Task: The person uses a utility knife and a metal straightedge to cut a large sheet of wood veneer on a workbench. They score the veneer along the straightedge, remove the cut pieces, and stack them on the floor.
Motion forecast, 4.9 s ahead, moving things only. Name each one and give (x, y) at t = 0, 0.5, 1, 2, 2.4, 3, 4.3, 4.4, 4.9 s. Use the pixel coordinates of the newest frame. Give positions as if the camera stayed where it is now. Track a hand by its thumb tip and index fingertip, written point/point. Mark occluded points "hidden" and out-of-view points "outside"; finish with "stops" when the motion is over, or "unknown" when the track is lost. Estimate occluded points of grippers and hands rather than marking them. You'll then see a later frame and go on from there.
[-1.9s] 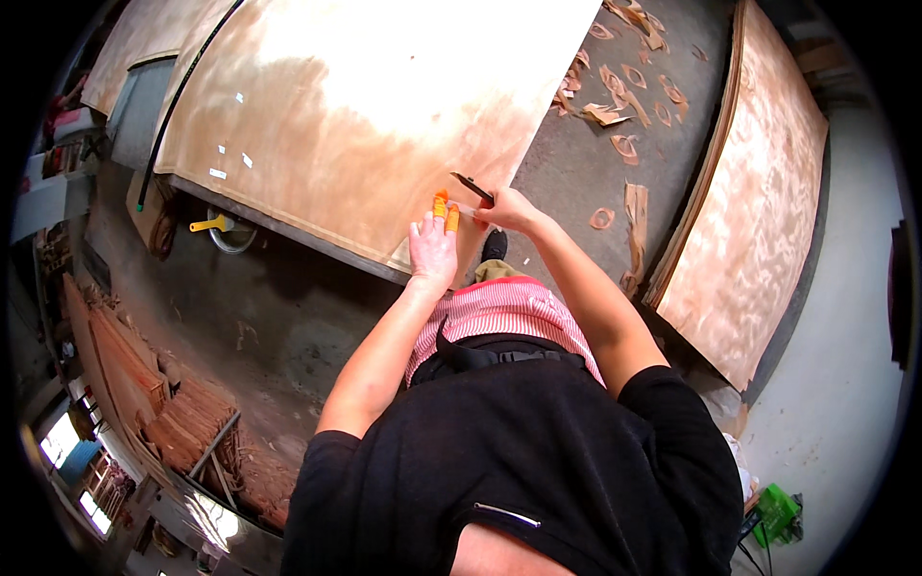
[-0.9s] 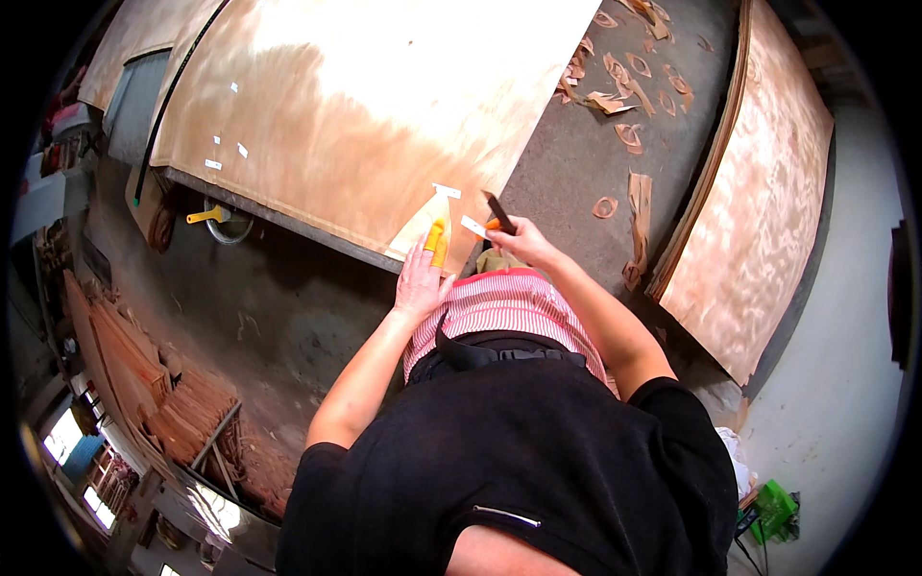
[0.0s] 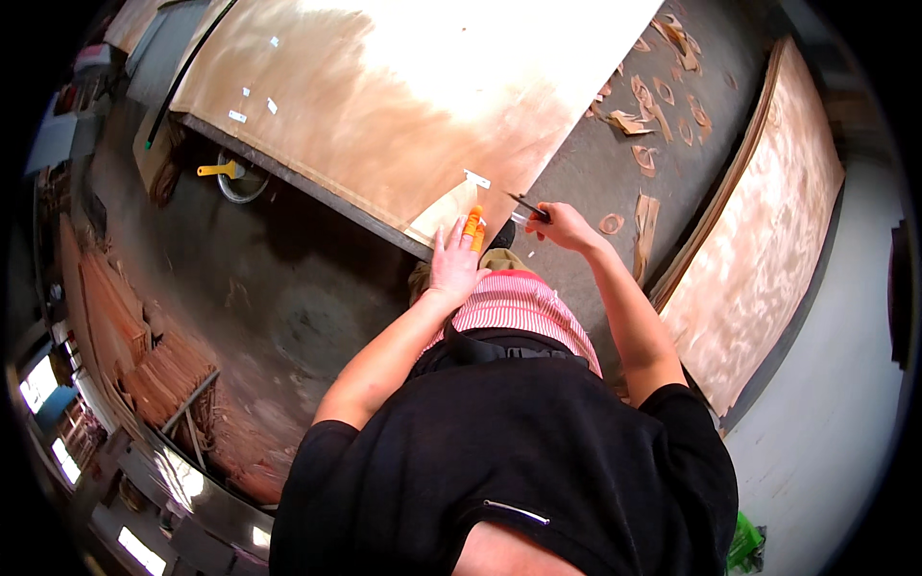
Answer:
dark utility knife: (530, 207) (435, 205) (429, 214) (487, 242) (503, 239) (515, 263) (311, 112) (334, 109) (250, 107)
white tape strip: (519, 219) (420, 222) (419, 223) (419, 224) (419, 224) hidden hidden hidden hidden
white tape strip: hidden hidden hidden hidden hidden (488, 270) (287, 132) (279, 134) (243, 131)
left hand: (486, 274)/(476, 233) (441, 274)/(423, 242) (445, 269)/(420, 227) (457, 285)/(445, 245) (469, 306)/(465, 263) (358, 192)/(326, 173) (300, 169)/(281, 131) (300, 172)/(283, 132) (205, 125)/(204, 109)
right hand: (534, 224)/(533, 225) (431, 228)/(433, 229) (440, 241)/(444, 227) (478, 265)/(478, 266) (509, 259)/(517, 260) (502, 271)/(493, 261) (307, 127)/(321, 120) (327, 122)/(339, 121) (256, 107)/(246, 93)

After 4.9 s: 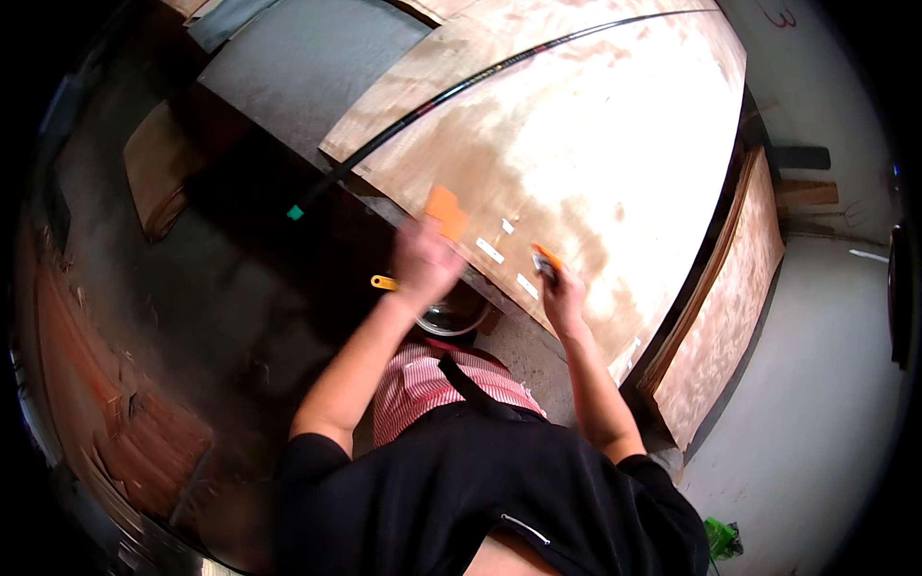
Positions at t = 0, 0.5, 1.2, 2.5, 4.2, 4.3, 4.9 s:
dark utility knife: (545, 266) (414, 191) (645, 316) (650, 352) (722, 463) (721, 464) (721, 454)
long black rod with green tip: (464, 85) (549, 161) (515, 318) (612, 384) (715, 476) (716, 477) (718, 467)
large patched veneer sheet: (576, 158) (580, 154) (618, 153) (664, 173) (717, 336) stops
left hand: (462, 251)/(454, 222) (428, 318)/(413, 314) (486, 357)/(478, 364) (540, 382)/(537, 368) (662, 383)/(663, 385) (665, 386)/(665, 388) (680, 386)/(678, 388)
right hand: (548, 268)/(543, 247) (365, 181)/(364, 157) (650, 304)/(652, 293) (638, 354)/(630, 351) (717, 459)/(716, 462) (717, 460)/(716, 462) (718, 453)/(717, 452)

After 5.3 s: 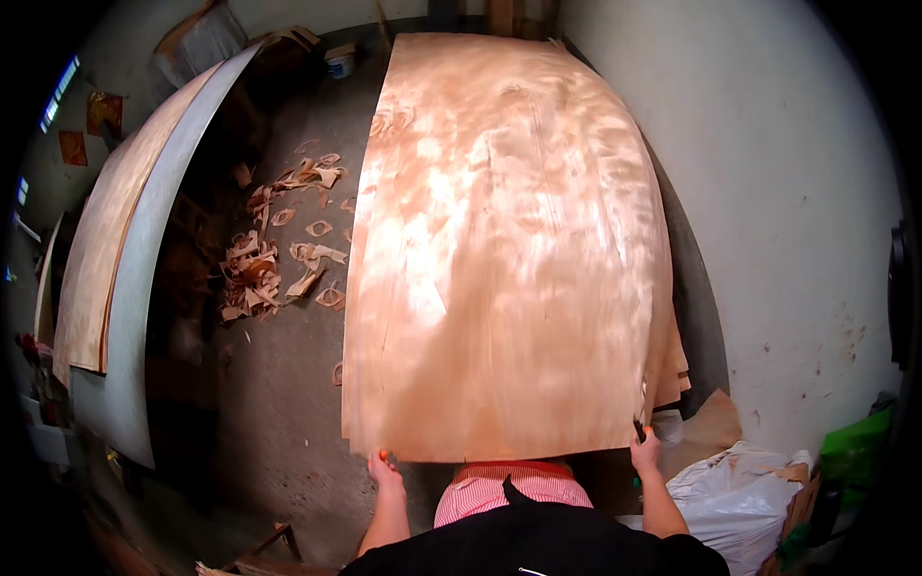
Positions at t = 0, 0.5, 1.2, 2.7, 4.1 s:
dark utility knife: (640, 431) (622, 403) (604, 405) (614, 417) (604, 439)
long black rod with green tip: (638, 477) (622, 443) (603, 446) (611, 448) hidden
large patched veneer sheet: (504, 252) (506, 253) (502, 263) (482, 322) (496, 305)
left hand: (376, 447)/(377, 451) (387, 435)/(387, 435) (395, 427)/(395, 428) (377, 441)/(381, 445) (511, 424)/(502, 403)
right hand: (635, 436)/(643, 432) (619, 410)/(627, 406) (601, 411)/(608, 411) (604, 424)/(616, 418) (592, 441)/(603, 440)

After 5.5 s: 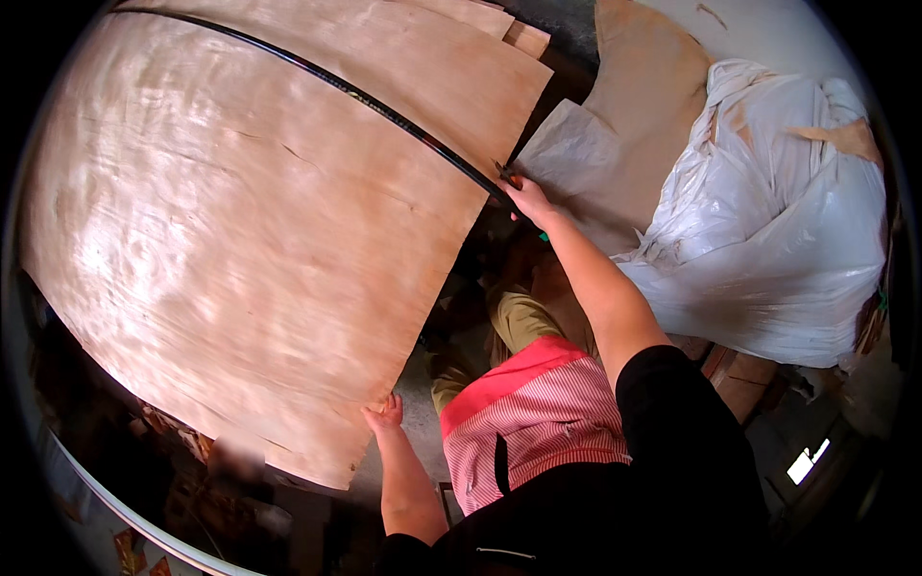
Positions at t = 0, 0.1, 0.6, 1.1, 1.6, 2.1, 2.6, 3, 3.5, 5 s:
dark utility knife: (507, 176) (505, 168) (503, 161) (498, 131) (496, 133) (507, 141) (510, 135) (516, 111) (523, 171) (485, 424)
long black rod with green tip: (353, 92) (351, 91) (320, 84) (324, 68) (310, 63) (317, 61) (333, 51) (314, 31) (300, 43) (227, 354)
large patched veneer sheet: (252, 230) (254, 231) (229, 220) (223, 234) (219, 232) (223, 250) (258, 299) (274, 308) (271, 323) (268, 366)
left hand: (359, 405)/(377, 395) (359, 404)/(374, 394) (372, 397)/(374, 388) (376, 381)/(376, 373) (373, 374)/(374, 364) (373, 371)/(372, 363) (375, 393)/(379, 390) (375, 384)/(385, 386) (383, 395)/(392, 384) (370, 447)/(375, 446)
right hand: (501, 180)/(501, 191) (495, 178)/(496, 188) (482, 170)/(487, 173) (485, 143)/(493, 143) (480, 139)/(489, 142) (489, 145)/(497, 138) (498, 148)/(501, 147) (504, 125)/(506, 125) (522, 163)/(516, 170) (487, 431)/(490, 420)

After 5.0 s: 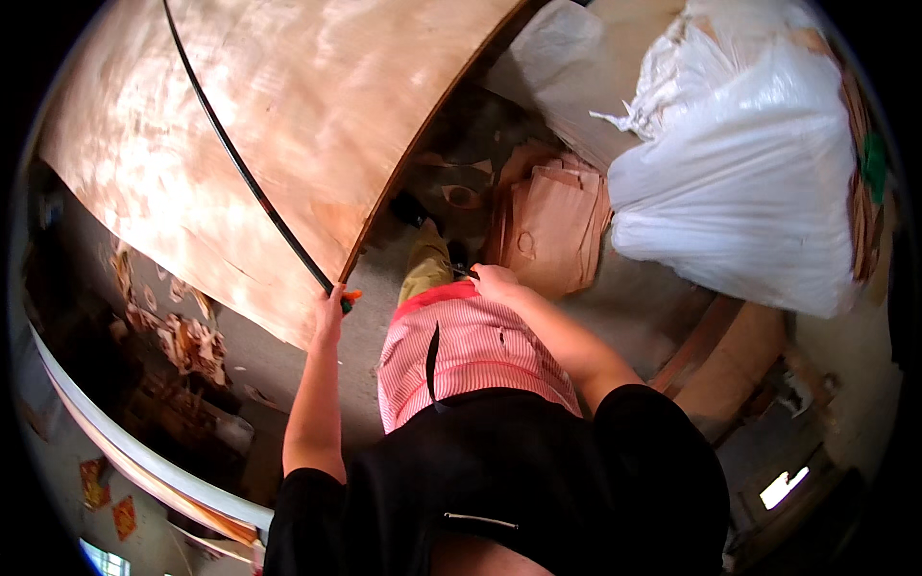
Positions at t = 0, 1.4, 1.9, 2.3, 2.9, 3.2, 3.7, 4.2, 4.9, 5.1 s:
dark utility knife: (468, 272) (457, 318) (439, 224) (401, 143) (302, 135) (280, 146) (284, 153) (375, 148) (438, 175) (511, 260)
long black rod with green tip: (230, 151) (316, 189) (273, 179) (242, 186) (226, 177) (226, 186) (225, 191) (253, 207) (280, 231) (292, 231)
large patched veneer sheet: (252, 137) (252, 137) (252, 137) (297, 93) (232, 33) (195, 43) (172, 66) (252, 80) (244, 86) (244, 86)
stack of veneer sheets: (411, 151) (411, 151) (411, 151) (385, 188) (347, 48) (333, 30) (322, 19) (389, 124) (363, 192) (363, 192)
left hand: (341, 283)/(346, 288) (424, 332)/(432, 330) (398, 345)/(402, 346) (373, 366)/(377, 365) (361, 377)/(364, 376) (359, 378)/(363, 377) (356, 379)/(358, 375) (367, 369)/(370, 364) (370, 362)/(373, 359) (377, 365)/(378, 360)
right hand: (470, 277)/(475, 271) (459, 326)/(451, 324) (432, 231)/(424, 230) (390, 146)/(394, 145) (301, 135)/(300, 128) (275, 145)/(276, 138) (281, 156)/(282, 147) (368, 156)/(369, 162) (429, 191)/(429, 194) (501, 266)/(501, 275)

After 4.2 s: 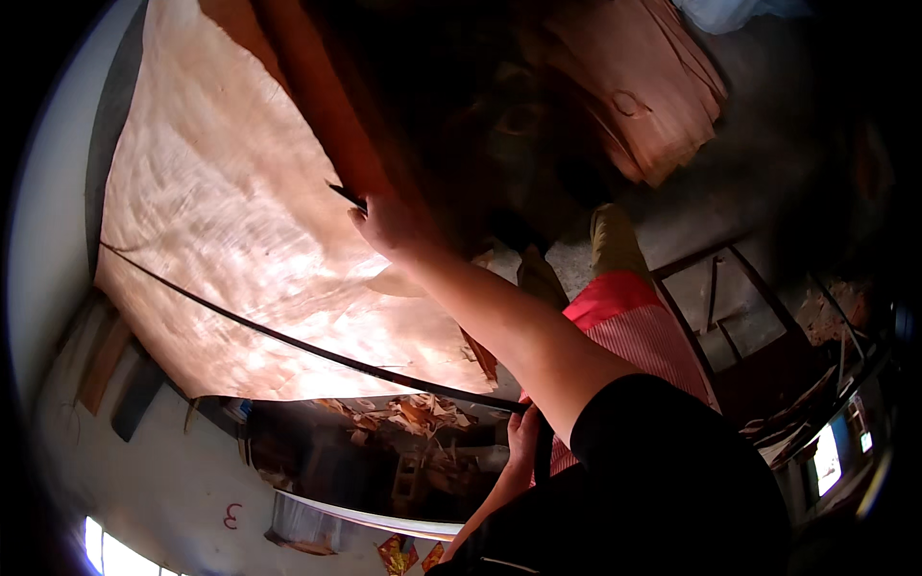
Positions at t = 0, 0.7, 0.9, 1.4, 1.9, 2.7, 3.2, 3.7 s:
dark utility knife: (349, 197) (445, 142) (621, 149) (683, 249) (730, 393) (686, 466) (621, 469) (589, 502)
long black rod with green tip: (310, 348) (344, 349) (346, 348) (341, 403) (352, 440) (394, 466) (438, 461) (466, 463)
stack of veneer sheets: (346, 158) (411, 219) stops
left hand: (533, 403)/(536, 393) (534, 393)/(538, 384) (540, 396)/(542, 385) (513, 439)/(520, 426) (506, 457)/(511, 446) (546, 487)/(547, 479) (576, 486)/(577, 482) (579, 491)/(579, 486)
right hand: (348, 213)/(360, 212) (454, 167)/(463, 165) (615, 164)/(625, 174) (690, 263)/(687, 265) (723, 409)/(722, 398) (693, 478)/(692, 464) (635, 478)/(626, 459) (614, 513)/(600, 495)

